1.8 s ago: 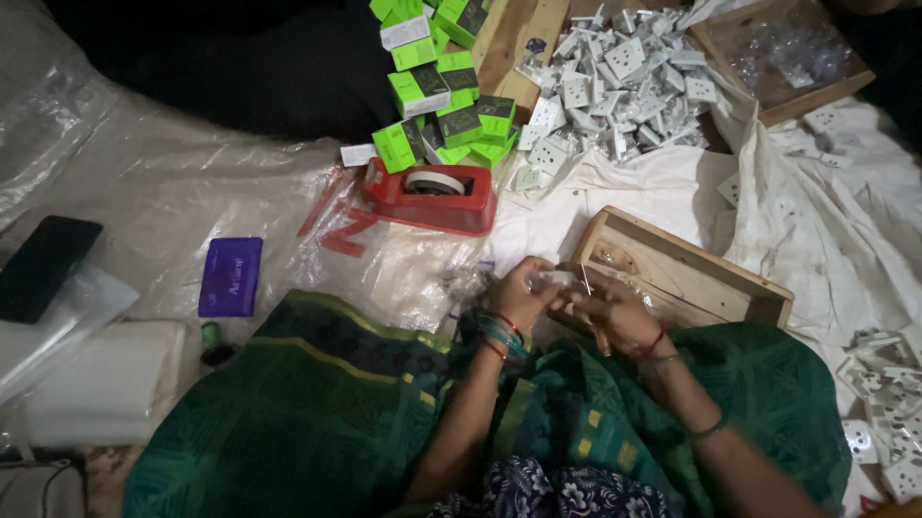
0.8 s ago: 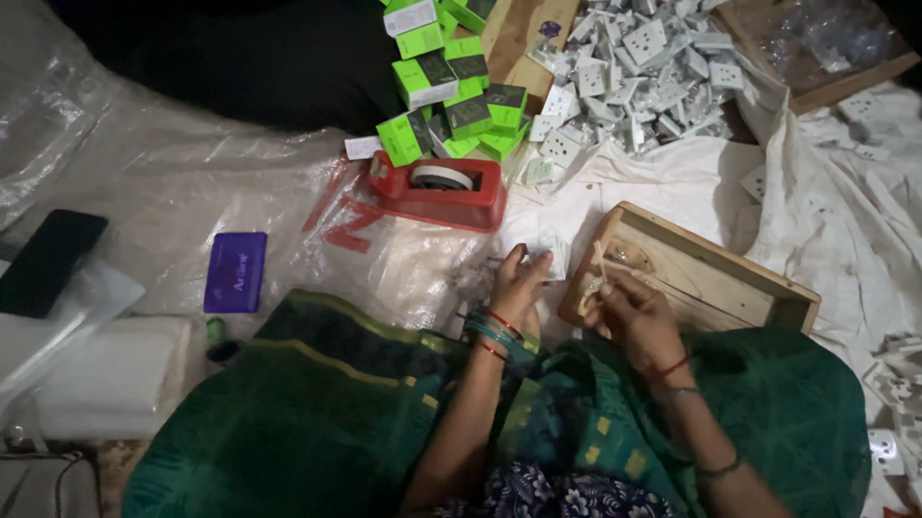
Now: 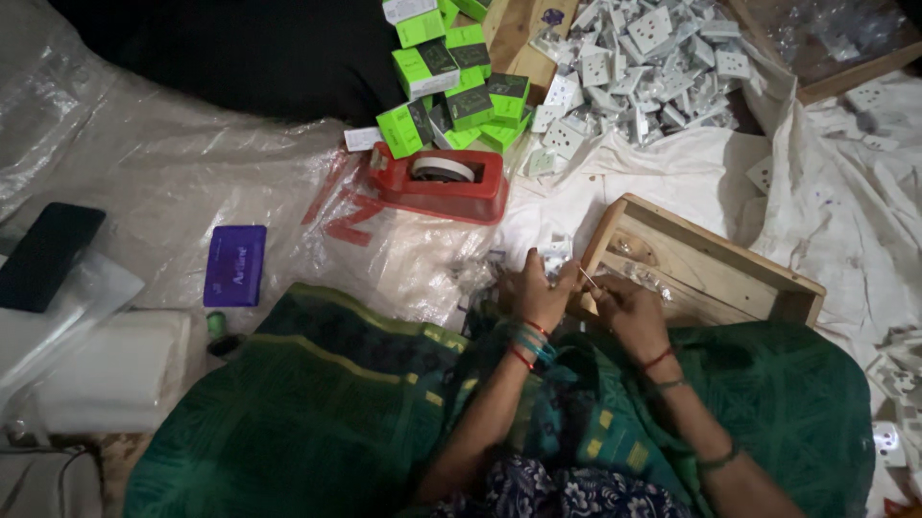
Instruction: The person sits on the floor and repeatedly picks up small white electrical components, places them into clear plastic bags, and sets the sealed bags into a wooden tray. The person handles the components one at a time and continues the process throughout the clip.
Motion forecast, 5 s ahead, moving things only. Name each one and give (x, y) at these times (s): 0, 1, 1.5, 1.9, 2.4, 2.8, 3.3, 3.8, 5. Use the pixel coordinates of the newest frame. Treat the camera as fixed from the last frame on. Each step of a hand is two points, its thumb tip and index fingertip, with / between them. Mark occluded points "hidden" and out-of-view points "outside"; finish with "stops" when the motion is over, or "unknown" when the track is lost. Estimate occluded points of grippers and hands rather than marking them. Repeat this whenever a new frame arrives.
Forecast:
small screwdriver with yellow handle: (594, 288) (595, 307) (608, 305) (640, 259) (631, 267) (646, 254) hidden hidden (648, 281)
white electrical socket: (552, 263) (556, 292) (579, 288) (597, 308) (610, 278) (625, 265) (661, 287) (626, 306) (620, 288)
clear plastic bags: hidden hidden hidden hidden hidden hidden (636, 335) (598, 285) (598, 314)
left hand: (578, 264)/(542, 249) (569, 310)/(560, 294) (592, 306)/(593, 305) (593, 305)/(604, 306) (616, 289)/(605, 267) (626, 284)/(623, 282) (646, 335)/(644, 327) (622, 289)/(610, 275) (598, 291)/(605, 294)
right hand: (593, 293)/(590, 283) (595, 319)/(587, 299) (599, 300)/(604, 287) (643, 267)/(629, 275) (627, 284)/(620, 273) (653, 269)/(629, 269) (684, 269)/(663, 273) (626, 278)/(610, 284) (621, 293)/(630, 284)

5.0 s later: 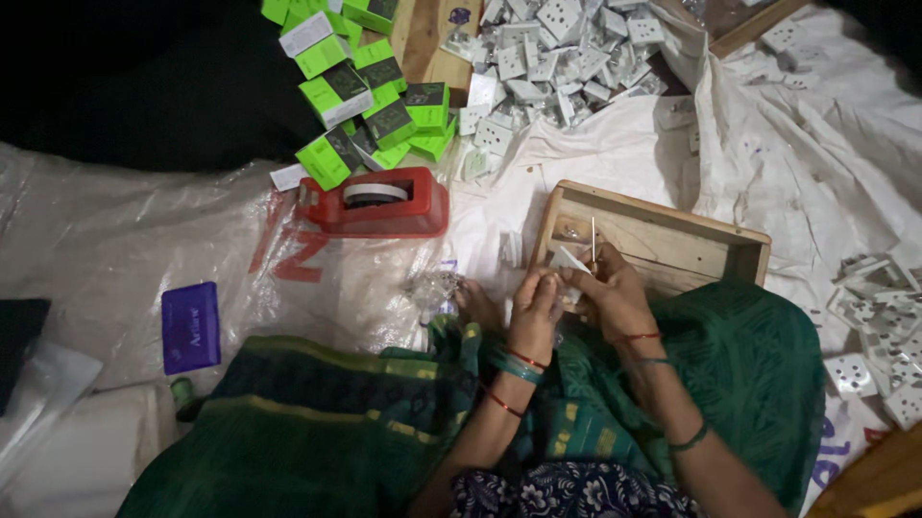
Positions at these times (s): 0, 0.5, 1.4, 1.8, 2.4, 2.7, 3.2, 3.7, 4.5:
small screwdriver with yellow handle: (594, 256) (611, 286) (576, 278) hidden hidden hidden (515, 256) (537, 283) (546, 273)
white electrical socket: (569, 268) (598, 251) (556, 299) hidden hidden hidden hidden hidden hidden
white electrical socket: (510, 249) (510, 249) (510, 249) (510, 249) (512, 241) (504, 247) (488, 258) (471, 267) (500, 271)
clear plastic bags: (555, 298) (502, 285) (477, 281) (478, 272) (466, 281) (472, 273) (483, 279) hidden hidden
left hand: (549, 276)/(558, 277) (479, 264)/(492, 264) (494, 291)/(485, 249) (484, 269)/(481, 246) (479, 272)/(481, 256) (484, 261)/(484, 248) (505, 264)/(502, 250) (490, 259)/(482, 249) (518, 272)/(506, 258)
right hand: (570, 273)/(578, 263) (610, 255)/(613, 251) (568, 303)/(563, 282) (791, 261)/(761, 242) (509, 253)/(516, 225) (509, 250)/(509, 240) (509, 279)/(513, 238) (538, 292)/(531, 279) (547, 285)/(537, 277)

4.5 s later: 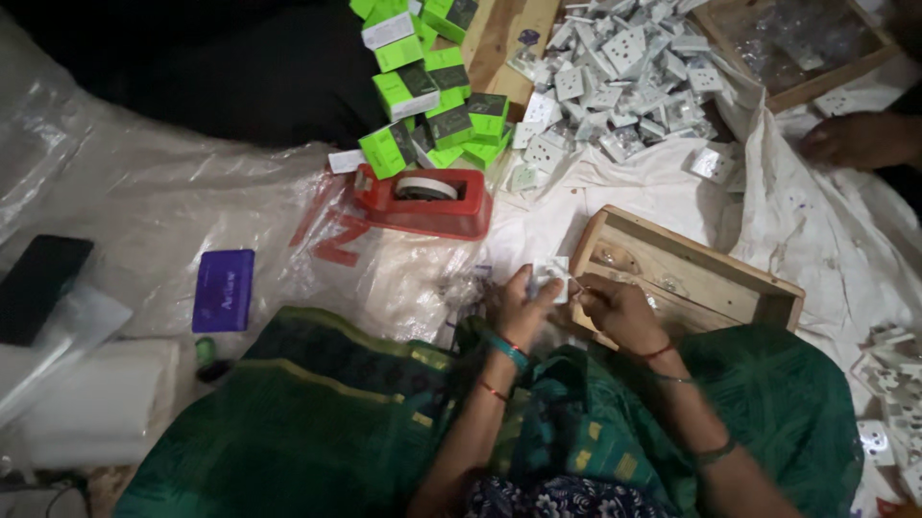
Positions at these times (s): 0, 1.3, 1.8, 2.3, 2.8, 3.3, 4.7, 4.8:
small screwdriver with yellow handle: (585, 289) (610, 275) (622, 298) (632, 317) (641, 283) (650, 294) hidden hidden
white electrical socket: (549, 278) (597, 284) (620, 272) (637, 286) (600, 292) (626, 281) hidden hidden
clear plastic bags: hidden hidden hidden (588, 318) (571, 318) (582, 318) (521, 285) (524, 279)
left hand: (560, 283)/(548, 269) (611, 297)/(594, 271) (597, 286)/(596, 283) (574, 287)/(587, 302) (584, 291)/(578, 282) (594, 295)/(597, 294) (538, 283)/(531, 249) (535, 278)/(532, 253)
right hand: (585, 301)/(576, 291) (616, 296)/(609, 289) (606, 298)/(597, 287) (643, 286)/(627, 283) (625, 288)/(618, 287) (629, 292)/(632, 283) outside (805, 216)/(809, 208)

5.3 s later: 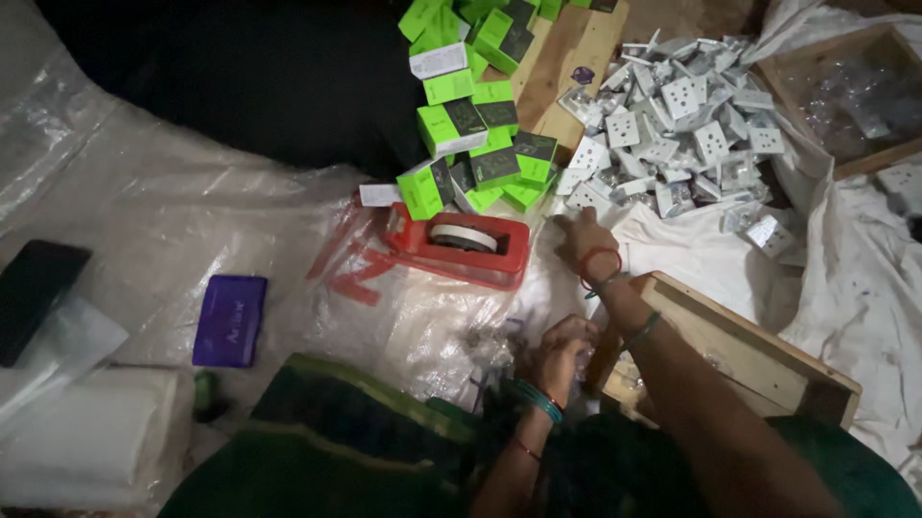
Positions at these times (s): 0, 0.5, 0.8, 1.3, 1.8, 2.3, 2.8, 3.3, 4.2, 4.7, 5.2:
small screwdriver with yellow handle: hidden hidden (617, 361) (610, 367) (623, 376) (634, 381) (648, 388) (655, 378) (668, 358) (693, 375) (689, 379)
white electrical socket: (571, 216) (635, 320) (587, 339) (571, 339) (572, 342) (610, 351) (616, 369) (618, 366) (646, 364) (672, 371) (665, 374)
clear plastic bags: (573, 350) (599, 359) (575, 366) (579, 367) (575, 373) (604, 395) (612, 410) (594, 399) (634, 402) (654, 386) (644, 385)
left hand: (587, 338)/(594, 334) (600, 325)/(608, 337) (587, 336)/(557, 325) (592, 336)/(576, 322) (589, 338)/(573, 327) (619, 360)/(584, 343) (631, 390)/(626, 375) (608, 344)/(625, 357) (645, 371)/(629, 350) (664, 382)/(662, 357) (657, 381)/(655, 365)
right hand: (557, 246)/(556, 215) (636, 332)/(638, 300) (624, 370)/(624, 337) (626, 396)/(615, 373) (636, 393)/(626, 372) (639, 392)/(632, 371) (650, 397)/(644, 379) (643, 364)/(643, 352) (670, 387)/(658, 364) (673, 386)/(670, 377) (662, 386)/(671, 391)

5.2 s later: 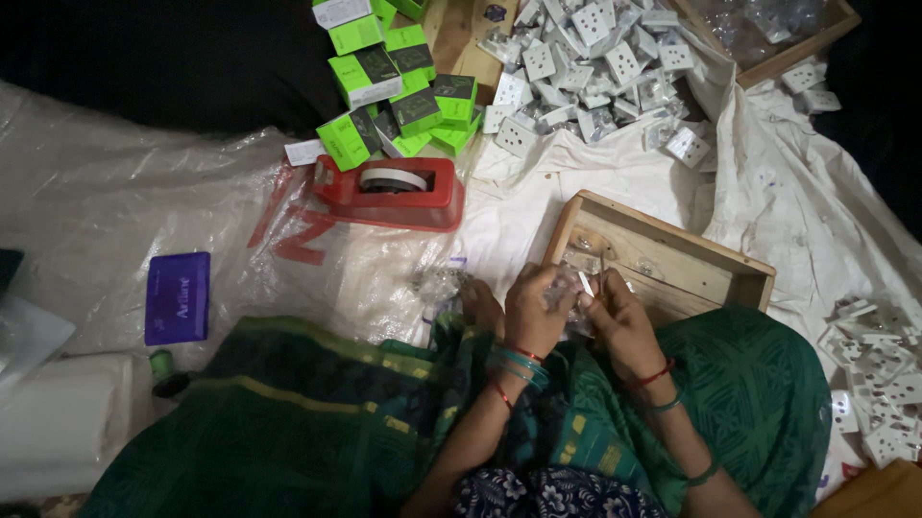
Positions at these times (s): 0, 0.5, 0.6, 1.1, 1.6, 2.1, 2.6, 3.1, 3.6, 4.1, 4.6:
small screwdriver with yellow handle: (604, 283) (624, 275) (624, 278) (605, 291) (636, 302) (671, 313) (624, 304) (578, 295) (600, 300) (618, 298) (636, 291)
white electrical socket: (582, 283) (596, 287) (602, 284) (595, 275) (643, 265) (686, 271) hidden hidden hidden hidden hidden
clear plastic bags: (563, 296) (550, 310) (550, 304) (544, 305) (526, 292) (524, 283) (519, 290) (554, 292) (568, 302) (601, 128) (715, 8)
left hand: (574, 291)/(570, 276) (572, 289)/(572, 282) (559, 290)/(563, 283) (547, 283)/(552, 296) (536, 271)/(538, 284) (540, 278)/(538, 266) (524, 269)/(531, 261) (561, 288)/(567, 271) (575, 312)/(576, 278) (603, 85)/(608, 112) (719, 3)/(715, 35)
right hand: (580, 295)/(589, 298) (621, 279)/(596, 283) (624, 282)/(600, 282) (586, 287)/(584, 277) (664, 262)/(655, 256) (727, 269)/(707, 253) unknown

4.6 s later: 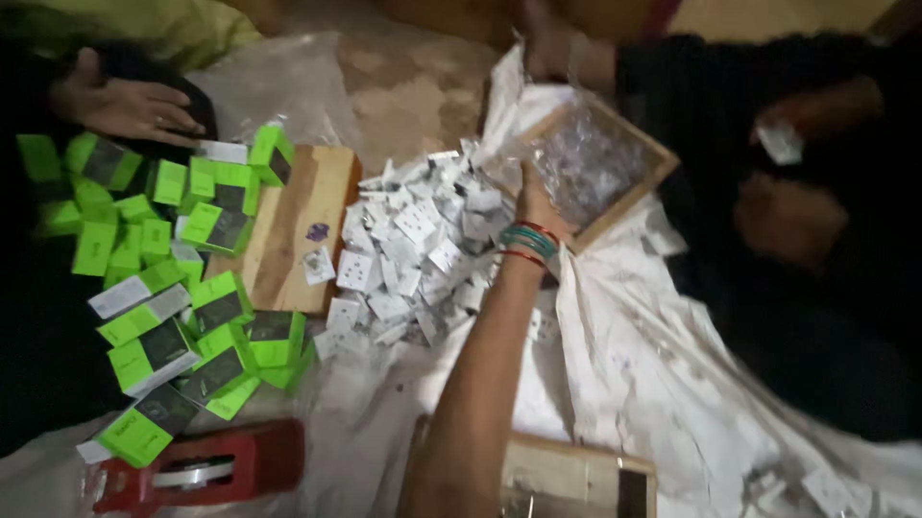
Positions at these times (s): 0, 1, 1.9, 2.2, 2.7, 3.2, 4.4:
small screwdriver with yellow handle: (516, 502) (536, 502) outside outside outside outside outside
white electrical socket: (542, 325) (472, 384) outside outside outside outside outside
left hand: (527, 167)/(546, 182) (462, 349)/(478, 344) outside/(348, 506) outside/(366, 512) outside outside outside
right hand: (505, 510)/(501, 499) outside/(523, 476) outside outside outside outside outside

